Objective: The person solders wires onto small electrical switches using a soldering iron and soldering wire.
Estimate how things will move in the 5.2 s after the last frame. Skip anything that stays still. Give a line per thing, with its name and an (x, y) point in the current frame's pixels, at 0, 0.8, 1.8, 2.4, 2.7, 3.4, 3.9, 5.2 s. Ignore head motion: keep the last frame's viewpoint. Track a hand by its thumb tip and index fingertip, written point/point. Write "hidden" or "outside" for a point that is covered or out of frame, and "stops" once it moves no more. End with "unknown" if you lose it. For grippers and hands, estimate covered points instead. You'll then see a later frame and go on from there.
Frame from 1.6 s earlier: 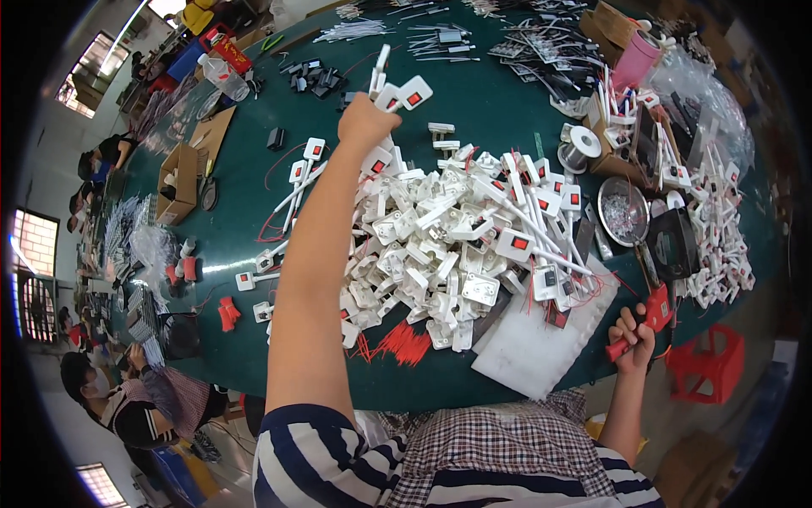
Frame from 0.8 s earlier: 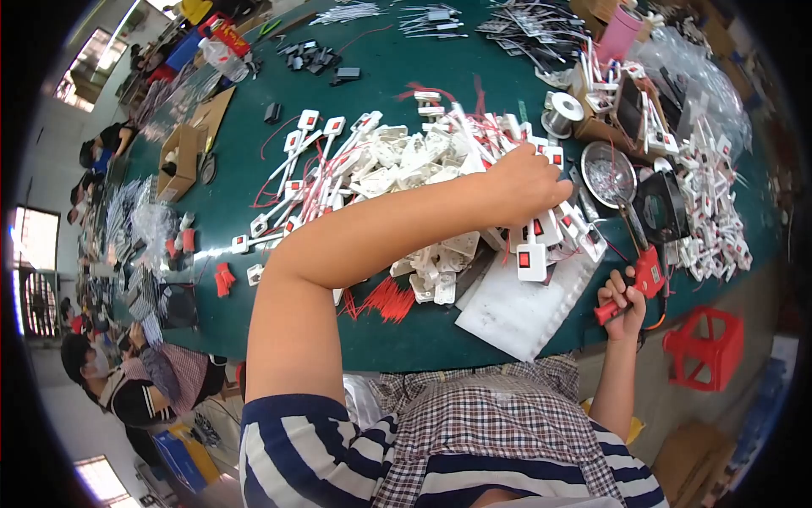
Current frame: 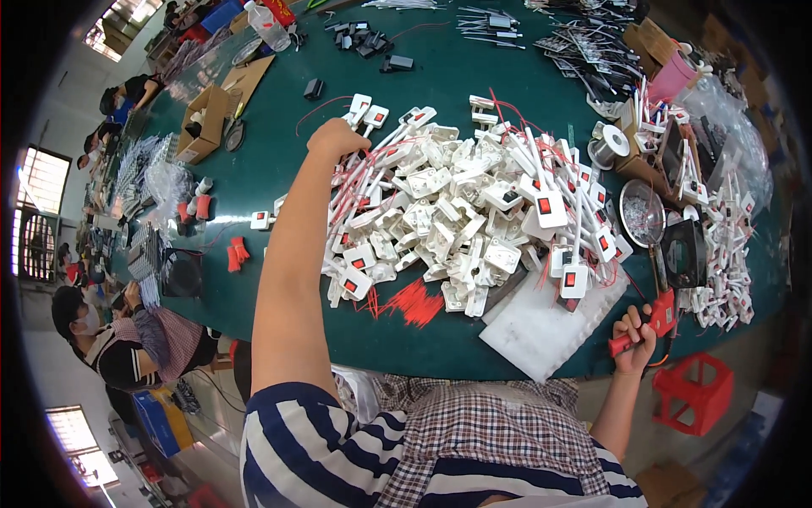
red soldering gun: (662, 312) (661, 311) (660, 312) (667, 326) (667, 331) (666, 327) stops
large bunch of white switches with red wires: (365, 133) (384, 145) (559, 152) (578, 190) (566, 183) stops
bunch of white switches with stems: hidden hidden hidden hidden (323, 216) (315, 209) (309, 197) (354, 178)
left hand: (365, 150)/(348, 147) (382, 174)/(370, 137) (580, 213)/(622, 221) (555, 178)/(612, 146) (311, 238)/(301, 182) (309, 242)/(298, 208) (299, 215)/(294, 195) (362, 203)/(343, 177)
right hand: (643, 328)/(647, 311) (642, 326)/(645, 307) (638, 324)/(643, 305) (645, 334)/(651, 318) (644, 343)/(652, 327) (645, 338)/(652, 322) stops

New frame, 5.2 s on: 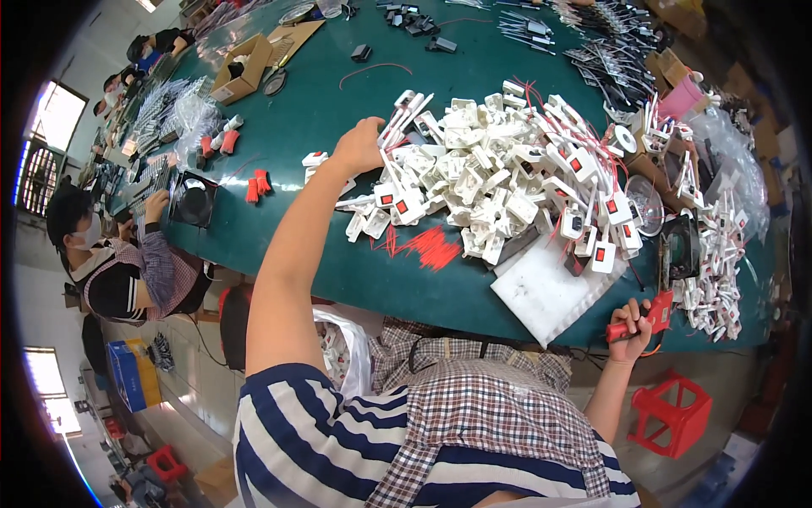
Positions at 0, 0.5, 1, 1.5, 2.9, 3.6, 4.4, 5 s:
bunch of white switches with stems: (387, 137) (393, 136) (389, 101) (589, 73) (561, 154) stops
pair of white switches with stems: hidden hidden hidden hidden (435, 127) (387, 109) (601, 184) (593, 206)
left hand: (392, 158)/(378, 132) (382, 152)/(380, 137) (383, 116)/(376, 94) (582, 84)/(578, 57) (414, 143)/(426, 120) (384, 130)/(380, 123) (616, 202)/(608, 192) (367, 82)/(364, 84)

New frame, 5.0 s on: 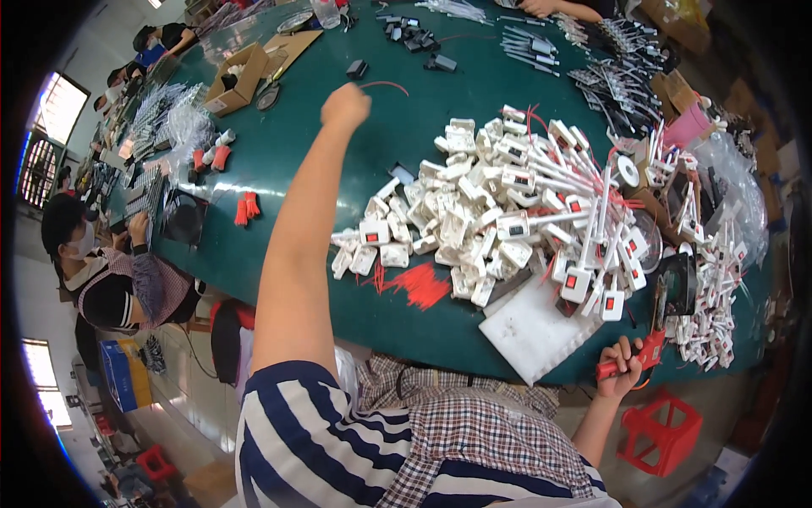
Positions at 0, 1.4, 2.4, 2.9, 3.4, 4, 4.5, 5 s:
red soldering gun: (651, 349) (648, 369) (648, 359) (648, 360) (645, 368) (649, 366) (650, 358) (652, 355)
long red wire: (383, 84) (486, 47) (428, 23) (591, 39) hidden hidden hidden hidden
left hand: (364, 103)/(361, 104) (449, 44)/(446, 37) (404, 38)/(409, 49) (556, 25)/(552, 42) (697, 164)/(689, 157) (584, 123)/(565, 113) (343, 241)/(347, 227) (333, 235)/(335, 221)
right hand: (631, 360)/(639, 345) (631, 381)/(636, 369) (629, 371)/(634, 359) (626, 370)/(632, 357) (622, 380)/(628, 369) (628, 376)/(634, 364) (631, 367)/(637, 354) (633, 362)/(639, 349)

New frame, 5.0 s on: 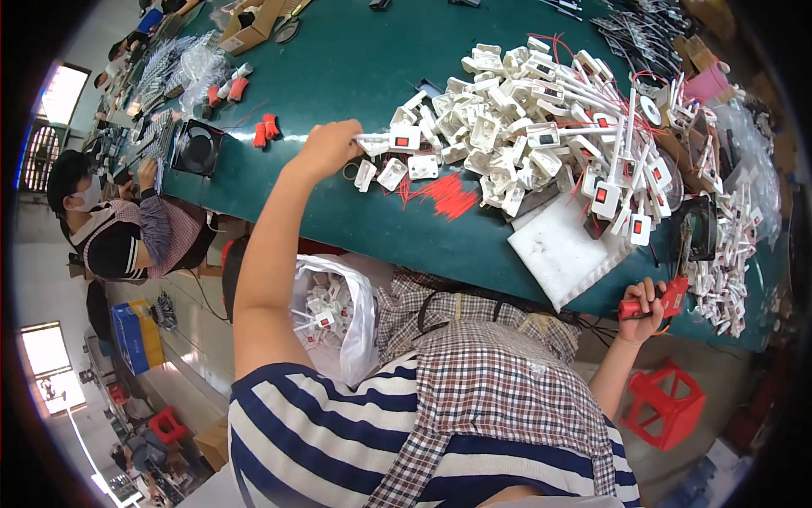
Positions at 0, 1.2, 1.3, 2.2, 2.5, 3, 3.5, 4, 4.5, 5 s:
white switch with red button and stem: (403, 138) (628, 187) stops
small black plastic housing: (429, 89) hidden hidden (433, 87) (411, 54) outside hidden hidden hidden hidden
white plastic switch cover: (422, 166) (422, 166) (422, 166) (422, 166) (422, 166) (422, 166) (422, 166) (415, 178) (529, 234) (535, 248)
left hand: (354, 152)/(356, 138) (650, 122)/(647, 117) (650, 127)/(651, 120) (416, 94)/(424, 82) (404, 66)/(405, 61) outside (387, 106)/(387, 99) (410, 189)/(414, 178) (520, 253)/(511, 244) (522, 267)/(535, 250)

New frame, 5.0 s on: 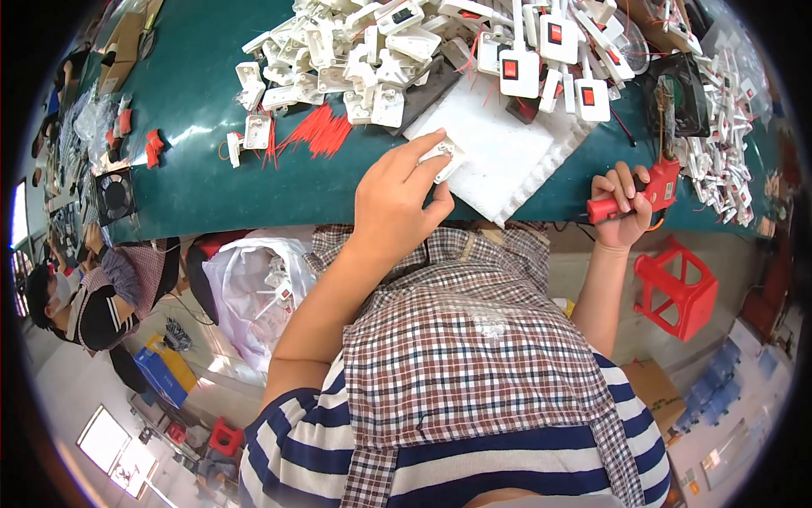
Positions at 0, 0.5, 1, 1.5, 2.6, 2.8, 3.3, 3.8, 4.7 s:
red soldering gun: (661, 185) (701, 198) (712, 235) (703, 222) (726, 253) (723, 251) (720, 258) (589, 200) (551, 171)
white switch with stem and red wires: (516, 72) (516, 72) (515, 82) (530, 114) (508, 51) (494, 55) (509, 62) (475, 136) (482, 142)
left hand: (438, 184)/(445, 161) (460, 151)/(452, 126) (520, 51)/(491, 37) (522, 54)/(512, 50) outside outside (495, 9)/(470, 18) (461, 102)/(440, 112) (474, 129)/(478, 119)
right hand: (637, 200)/(644, 182) (665, 203)/(677, 181) (666, 229)/(681, 202) (653, 203)/(673, 181) (692, 231)/(708, 217) (683, 229)/(702, 211) (673, 232)/(694, 213) (516, 194)/(550, 170) (497, 174)/(539, 144)

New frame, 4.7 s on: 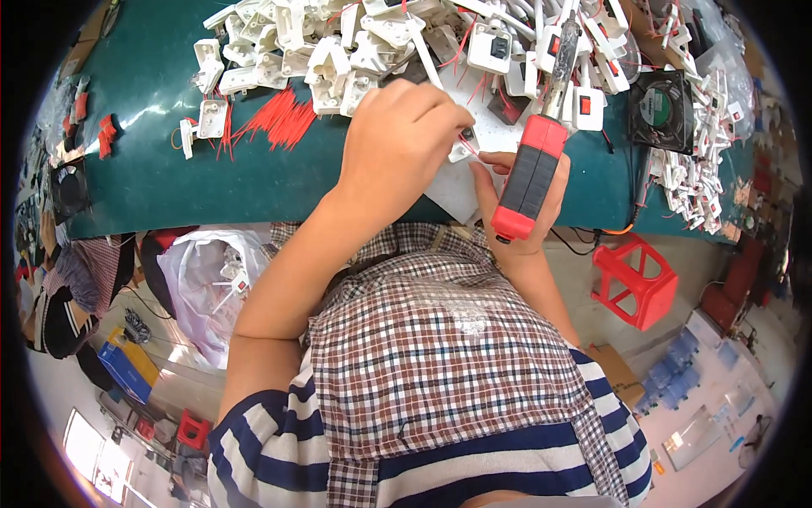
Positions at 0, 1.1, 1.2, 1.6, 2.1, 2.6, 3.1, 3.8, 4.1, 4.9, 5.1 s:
red soldering gun: (530, 175) (621, 273) (619, 273) (593, 262) (586, 258) (593, 264) (607, 271) (616, 273) (608, 271) (601, 273) (598, 270)
left hand: (455, 127)/(462, 117) (451, 144)/(445, 142) (450, 142)/(446, 141) (452, 141)/(452, 139) (453, 138)/(453, 135) (452, 138)/(454, 135) (453, 139)/(454, 135) (436, 136)/(434, 128) (306, 133)/(292, 130) stops
right hand: (472, 172)/(522, 147) (563, 272)/(576, 242) (560, 275)/(572, 249) (543, 271)/(553, 259) (543, 263)/(552, 253) (548, 268)/(555, 258) (553, 274)/(563, 259) (564, 271)/(576, 258) (562, 268)/(568, 260) (557, 271)/(563, 260) (555, 270)/(560, 256)

